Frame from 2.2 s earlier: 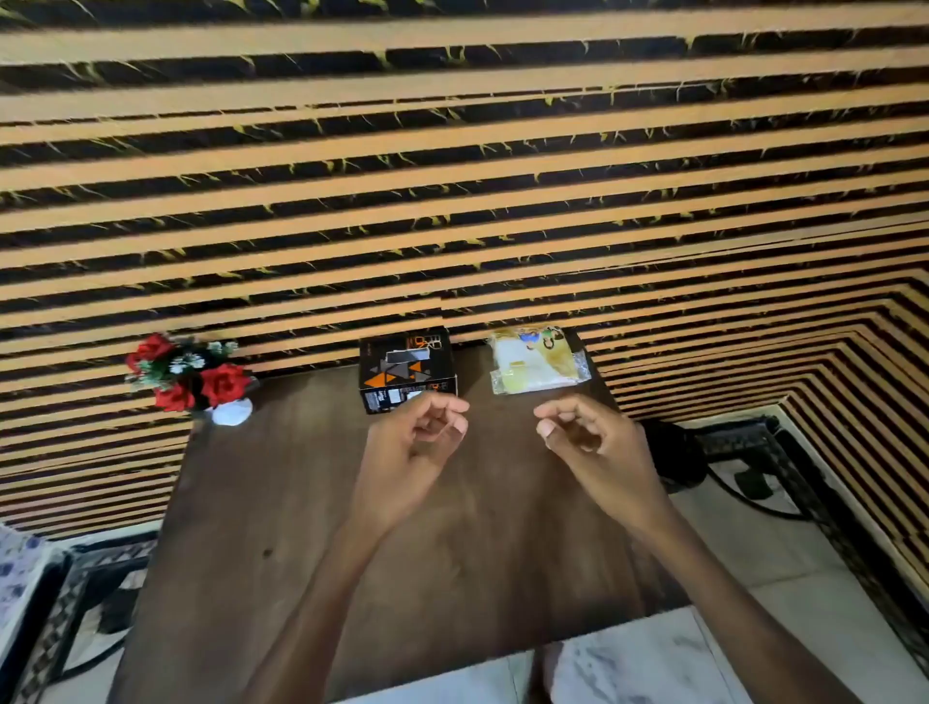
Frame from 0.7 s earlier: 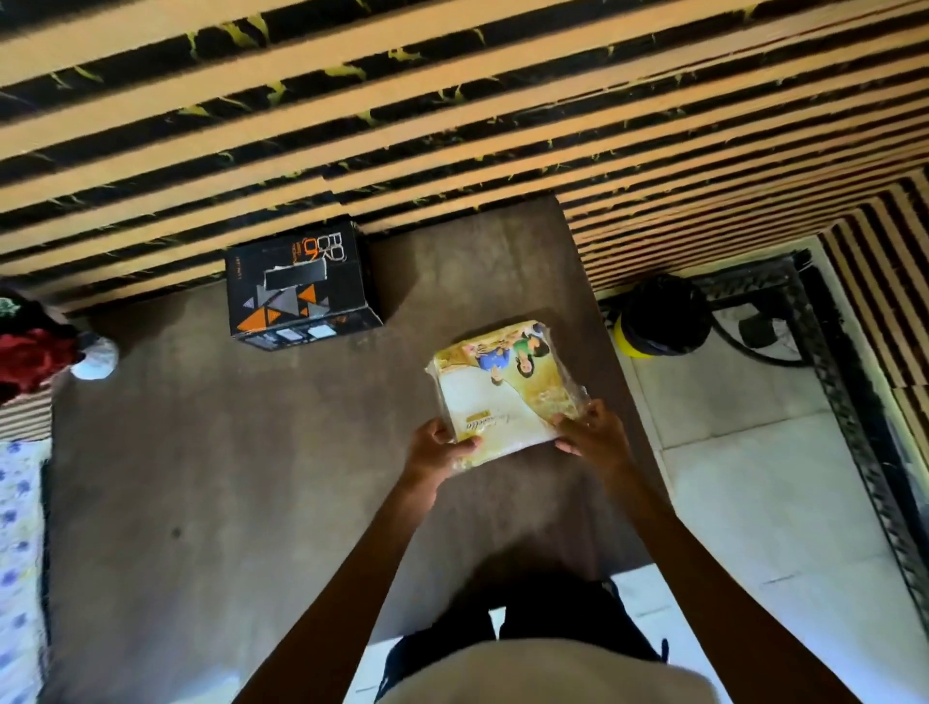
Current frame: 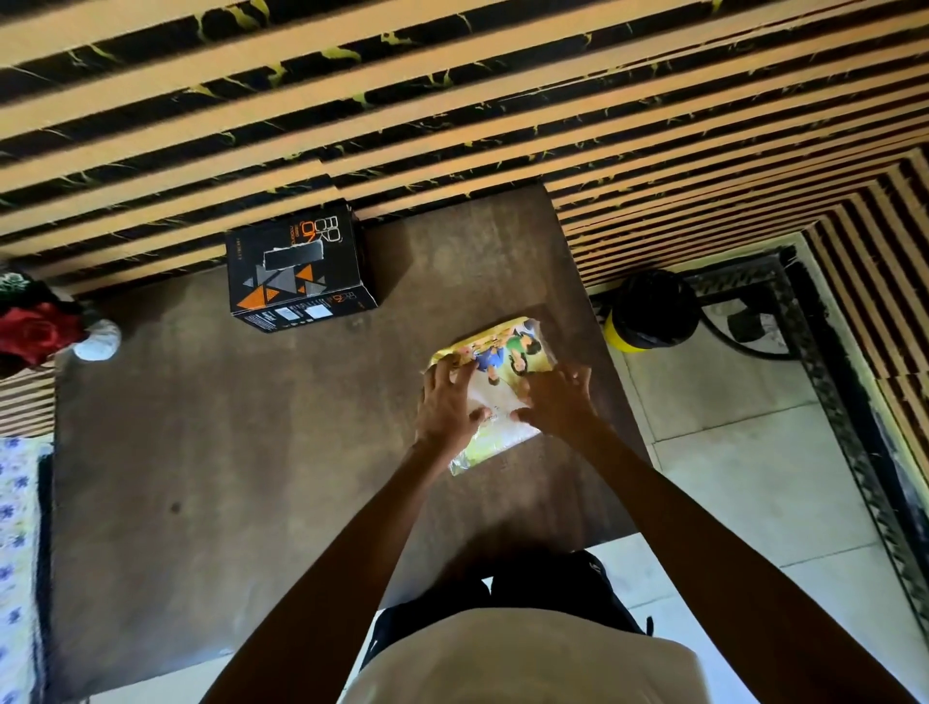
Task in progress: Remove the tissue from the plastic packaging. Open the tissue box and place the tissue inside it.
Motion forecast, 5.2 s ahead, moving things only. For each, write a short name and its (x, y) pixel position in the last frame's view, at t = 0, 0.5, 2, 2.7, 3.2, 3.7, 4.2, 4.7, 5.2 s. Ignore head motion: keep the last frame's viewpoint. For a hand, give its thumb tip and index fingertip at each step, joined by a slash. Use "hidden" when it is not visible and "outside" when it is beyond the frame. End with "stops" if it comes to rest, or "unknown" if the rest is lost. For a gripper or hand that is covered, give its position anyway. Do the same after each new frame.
clear and yellow plastic packaging: (493, 389) (499, 406) (507, 397) (521, 388) (507, 392) (475, 371) (497, 356) stops
stack of white tissues with orange border: (495, 396) (504, 409) (504, 395) (510, 391) (508, 396) (651, 395) (508, 467) stops
left hand: (489, 412)/(471, 362) (490, 418)/(486, 384) (514, 433)/(512, 427) (472, 353)/(473, 355) (447, 350)/(452, 346) (393, 361)/(393, 364) (421, 378)/(421, 373) (411, 382)/(406, 375) (308, 309)/(291, 298)
right hand: (510, 410)/(527, 389) (570, 472)/(556, 457) (532, 448)/(542, 440) (517, 401)/(531, 386) (529, 392)/(544, 378) (674, 415)/(667, 384) (528, 464)/(530, 429) (529, 410)/(532, 409) (372, 300)/(373, 295)

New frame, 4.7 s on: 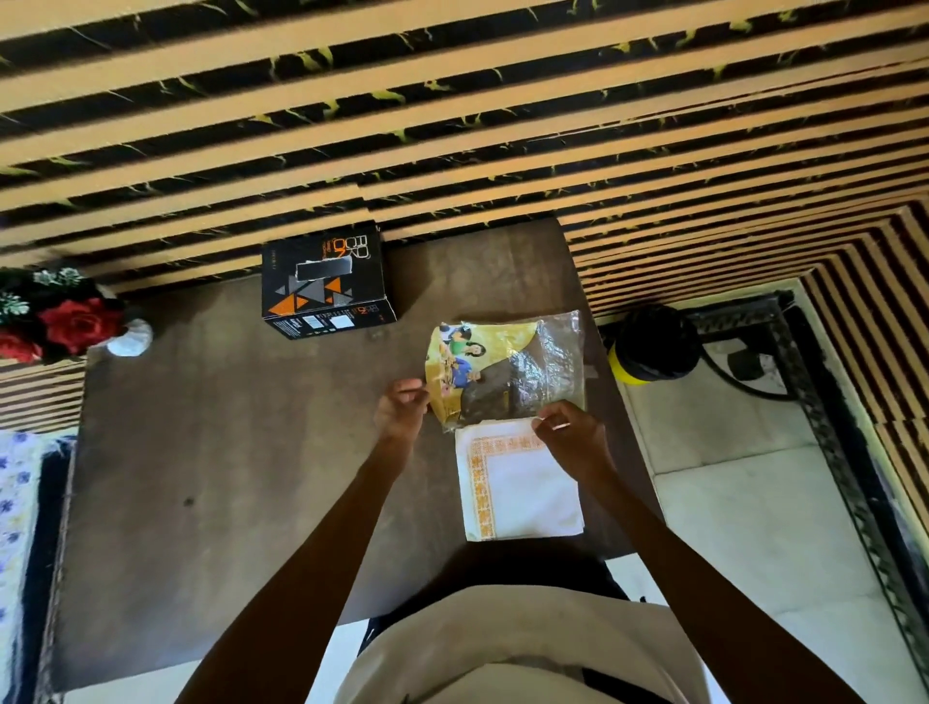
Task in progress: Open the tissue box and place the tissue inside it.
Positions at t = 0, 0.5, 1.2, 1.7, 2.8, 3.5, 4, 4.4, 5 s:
black and orange tissue box: (327, 280) (327, 280) (331, 290) (328, 331) (314, 414) (294, 408) (286, 405) (279, 408) (280, 414)
left hand: (427, 391)/(423, 385) (337, 317)/(322, 306) (338, 318)/(326, 280) (253, 324)/(258, 336) (229, 426)/(257, 437) (273, 418)/(290, 433) (258, 418)/(281, 429) (240, 426)/(270, 434) (332, 463)/(288, 450)
right hand: (538, 424)/(540, 423) (397, 312)/(398, 308) (364, 285)/(385, 283) (367, 331)/(377, 325) (333, 482)/(365, 356) (340, 468)/(361, 378) (352, 430)/(369, 416) (378, 388)/(380, 369) (391, 393)/(408, 381)

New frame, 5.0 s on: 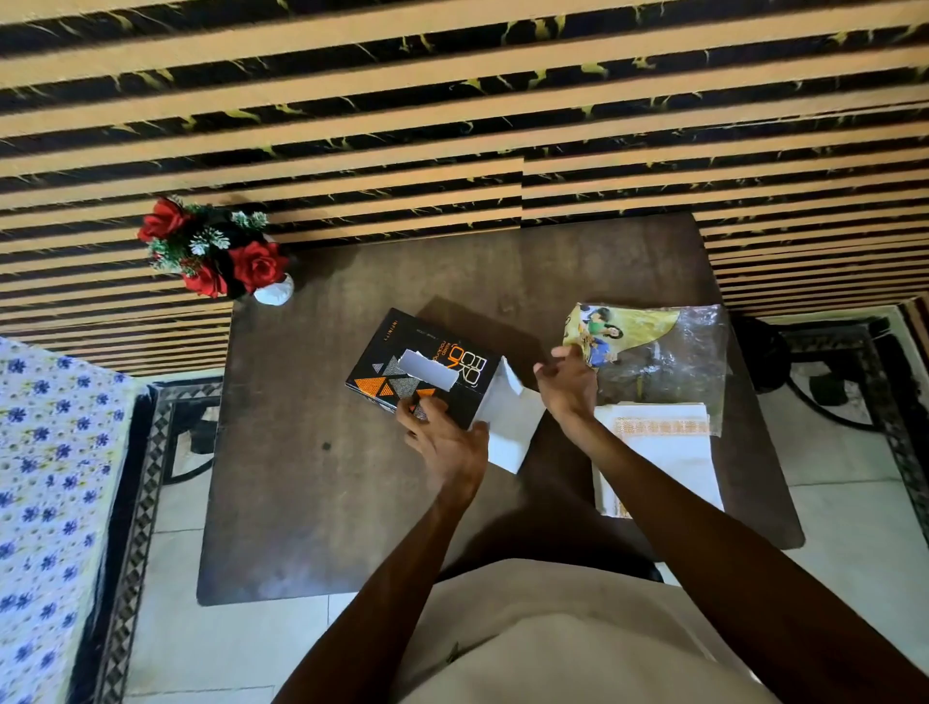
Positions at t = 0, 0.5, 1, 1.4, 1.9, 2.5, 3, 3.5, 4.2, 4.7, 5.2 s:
stack of white tissues with orange border: (658, 457) (658, 457) (656, 465) (643, 471) (612, 439) (572, 398) (540, 415) (541, 411) (535, 413) (537, 414) (531, 408)
left hand: (485, 422)/(444, 405) (484, 435)/(464, 411) (492, 447)/(494, 410) (485, 432)/(513, 358) (483, 417)/(514, 343) (484, 433)/(513, 346) (487, 437)/(514, 345) (490, 421)/(500, 387) (498, 388)/(502, 370) (496, 406)/(499, 380) (493, 398)/(496, 372)
right hand: (542, 362)/(555, 353) (658, 443)/(710, 431) (674, 476)/(679, 463) (663, 481)/(658, 453) unknown

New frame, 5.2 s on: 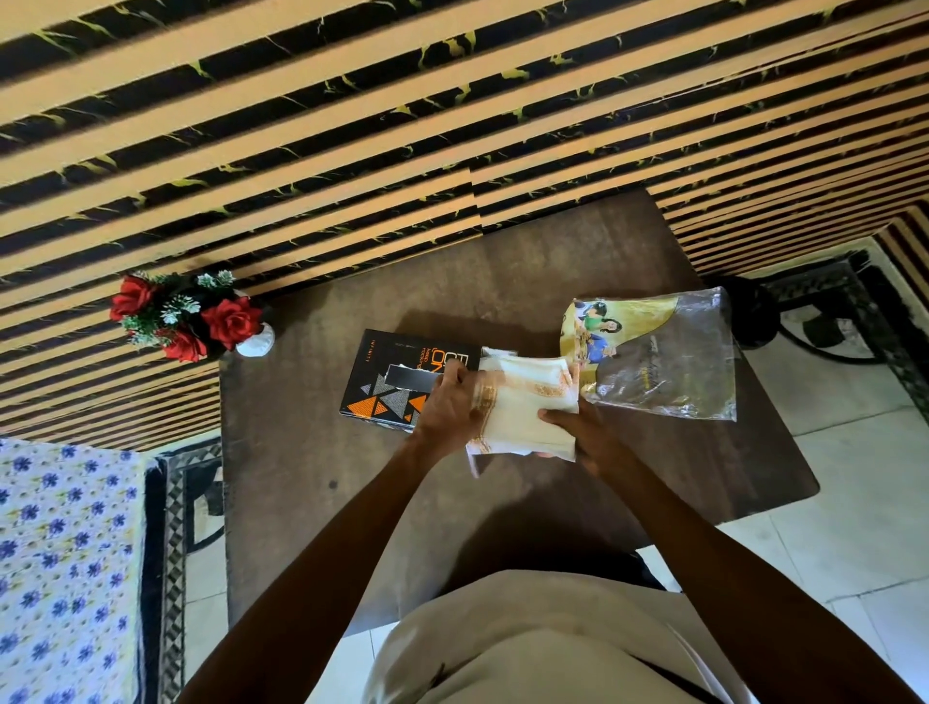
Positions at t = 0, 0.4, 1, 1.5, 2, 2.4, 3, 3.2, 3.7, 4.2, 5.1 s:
stack of white tissues with orange border: (524, 408) (527, 402) (521, 411) (514, 407) (509, 403) (507, 398) (515, 394) (517, 398) (502, 399) (509, 405) (501, 401)
left hand: (484, 406)/(482, 380) (481, 398)/(483, 380) (475, 410)/(480, 384) (475, 431)/(478, 388) (477, 440)/(479, 397) (462, 444)/(473, 396) (465, 450)/(478, 398) (467, 449)/(477, 394) (464, 410)/(475, 392) (467, 398)/(469, 358) (466, 421)/(469, 379)
right hand: (538, 417)/(540, 394) (526, 417)/(535, 398) (525, 404)/(520, 396) (513, 410)/(510, 399) (508, 400)/(515, 384) (510, 390)/(504, 381) (525, 397)/(526, 390) (532, 409)/(528, 387) (503, 414)/(501, 396) (520, 427)/(522, 401) (482, 430)/(521, 377)

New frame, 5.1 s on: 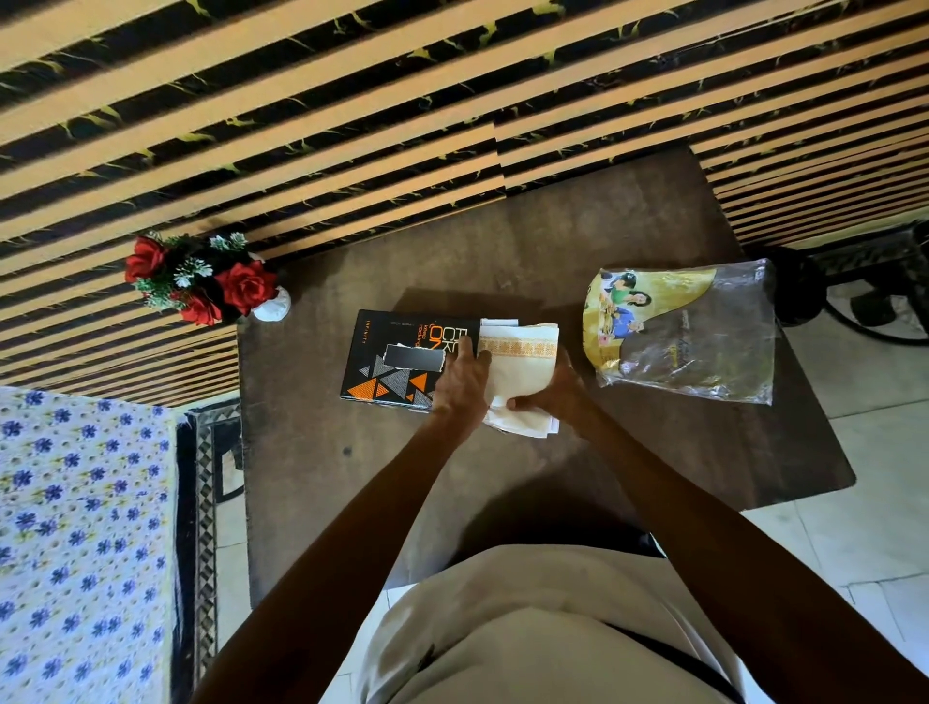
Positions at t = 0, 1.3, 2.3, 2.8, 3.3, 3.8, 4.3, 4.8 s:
stack of white tissues with orange border: (518, 376) (489, 363) (486, 360) (487, 366) (466, 373) (402, 356) stops
black and orange tissue box: (411, 360) (389, 359) stops
left hand: (481, 396)/(485, 352) (463, 413)/(447, 357) (420, 400)/(345, 342) (421, 401)/(346, 341) (419, 401)/(348, 340) (419, 399)/(346, 338) (417, 396)/(355, 346) (458, 401)/(435, 375)
right hand: (497, 405)/(541, 352) (465, 409)/(482, 360) (460, 386)/(475, 358) (479, 366)/(483, 358) (444, 364)/(431, 358) (433, 353)/(417, 352) (506, 348)/(516, 324) (518, 353)/(508, 337)

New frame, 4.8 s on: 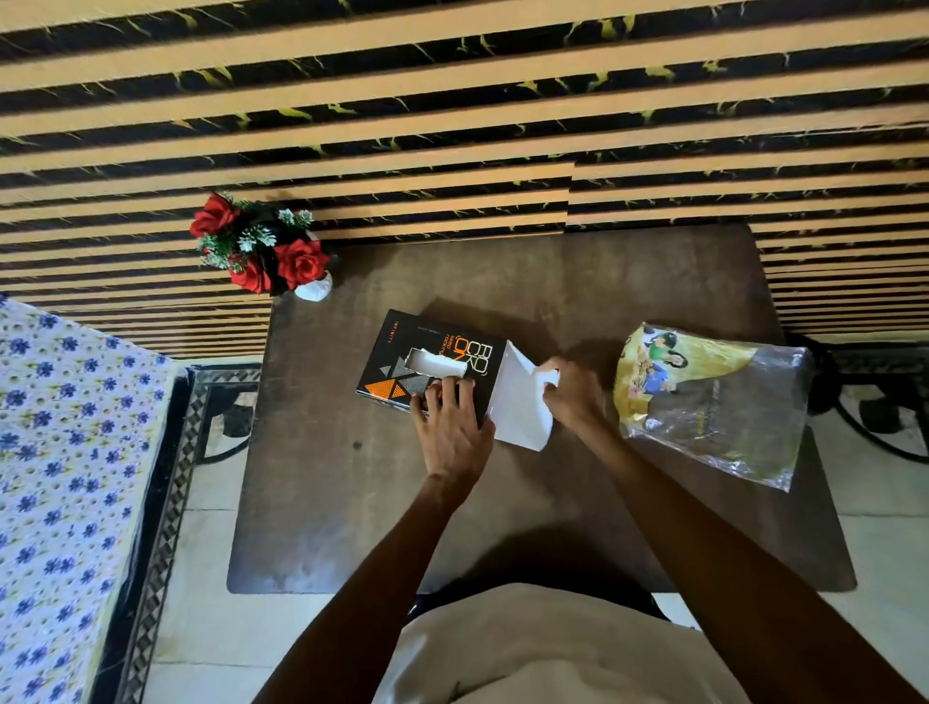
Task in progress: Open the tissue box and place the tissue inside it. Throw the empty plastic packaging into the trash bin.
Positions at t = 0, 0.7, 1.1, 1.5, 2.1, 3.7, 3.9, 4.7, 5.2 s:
clear and yellow plastic packaging: (713, 401) (713, 401) (713, 401) (713, 401) (713, 401) (813, 414) (883, 418) (858, 375) (783, 370)
stack of white tissues with orange border: (438, 364) (438, 364) (434, 364) (440, 366) (478, 299) (534, 238) (534, 238) hidden hidden
black and orange tissue box: (436, 366) (433, 367) (434, 368) (435, 371) (472, 302) (535, 253) (535, 253) hidden hidden
left hand: (484, 422)/(467, 391) (489, 428)/(469, 390) (418, 383)/(361, 352) (423, 402)/(392, 380) (464, 340)/(428, 312) unknown
right hand: (550, 386)/(542, 369) (482, 381)/(506, 356) (492, 381)/(510, 353) (507, 367)/(507, 359) (513, 327)/(540, 294) (826, 423)/(831, 399) (895, 440)/(901, 426) (864, 378)/(880, 371) (784, 387)/(777, 376)

